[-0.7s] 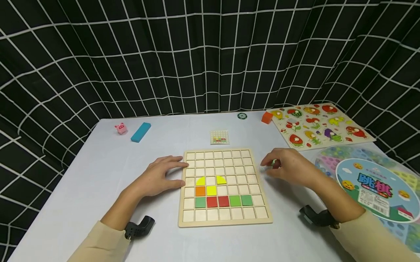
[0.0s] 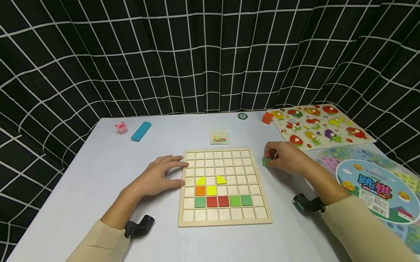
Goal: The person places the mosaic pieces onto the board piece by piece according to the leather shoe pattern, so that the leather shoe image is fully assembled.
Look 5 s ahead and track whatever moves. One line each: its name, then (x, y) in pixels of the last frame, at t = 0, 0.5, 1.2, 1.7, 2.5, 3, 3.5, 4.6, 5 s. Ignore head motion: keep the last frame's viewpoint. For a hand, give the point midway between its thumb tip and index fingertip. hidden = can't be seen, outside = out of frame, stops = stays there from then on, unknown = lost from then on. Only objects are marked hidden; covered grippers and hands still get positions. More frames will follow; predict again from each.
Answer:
green square tile: (266, 162) (240, 172) (222, 190) stops
red square tile: (288, 167) (288, 167) (288, 167) (288, 167) (287, 166) (287, 166) (286, 165) (234, 189) (233, 190)
right hand: (269, 162) (242, 171) (224, 188) (230, 183) (277, 165) (291, 166) (291, 166) (236, 188) (234, 189)

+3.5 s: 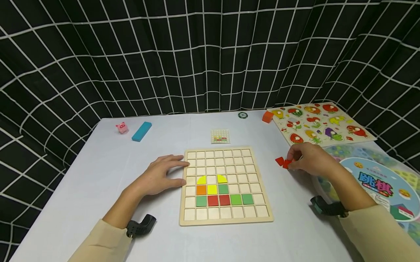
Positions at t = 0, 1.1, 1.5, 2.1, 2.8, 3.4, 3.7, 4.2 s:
red square tile: (287, 164) (234, 188) stops
red quarter-circle tile: (280, 161) (280, 161) (280, 161) (280, 161) (279, 160) (274, 159) (257, 167) (244, 186)
right hand: (292, 165) (237, 187) (235, 187) (244, 178) (282, 160) (276, 160) (260, 166) (248, 184)

